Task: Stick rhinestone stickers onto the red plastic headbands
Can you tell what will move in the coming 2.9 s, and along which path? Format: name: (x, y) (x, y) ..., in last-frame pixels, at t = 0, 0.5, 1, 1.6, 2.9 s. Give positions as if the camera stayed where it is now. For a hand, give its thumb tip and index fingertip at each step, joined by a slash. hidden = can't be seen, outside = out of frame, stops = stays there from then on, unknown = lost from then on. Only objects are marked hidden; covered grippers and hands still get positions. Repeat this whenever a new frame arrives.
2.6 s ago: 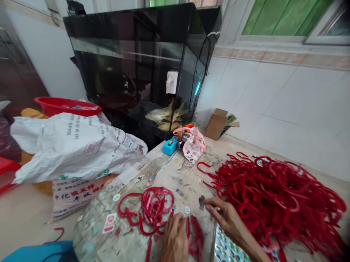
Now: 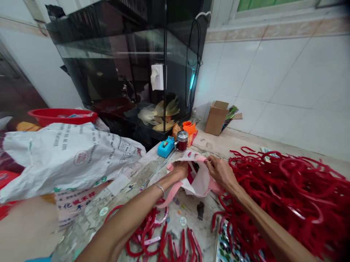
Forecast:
small white tote bag with pink handles: (194, 177) (189, 176) (191, 181) (189, 189) (189, 189)
phone in magenta flip case: hidden hidden (192, 179) (185, 152) outside
right hand: (206, 161)/(206, 163) (200, 161)/(201, 163) (201, 156)/(202, 158) (208, 165)/(211, 153) outside

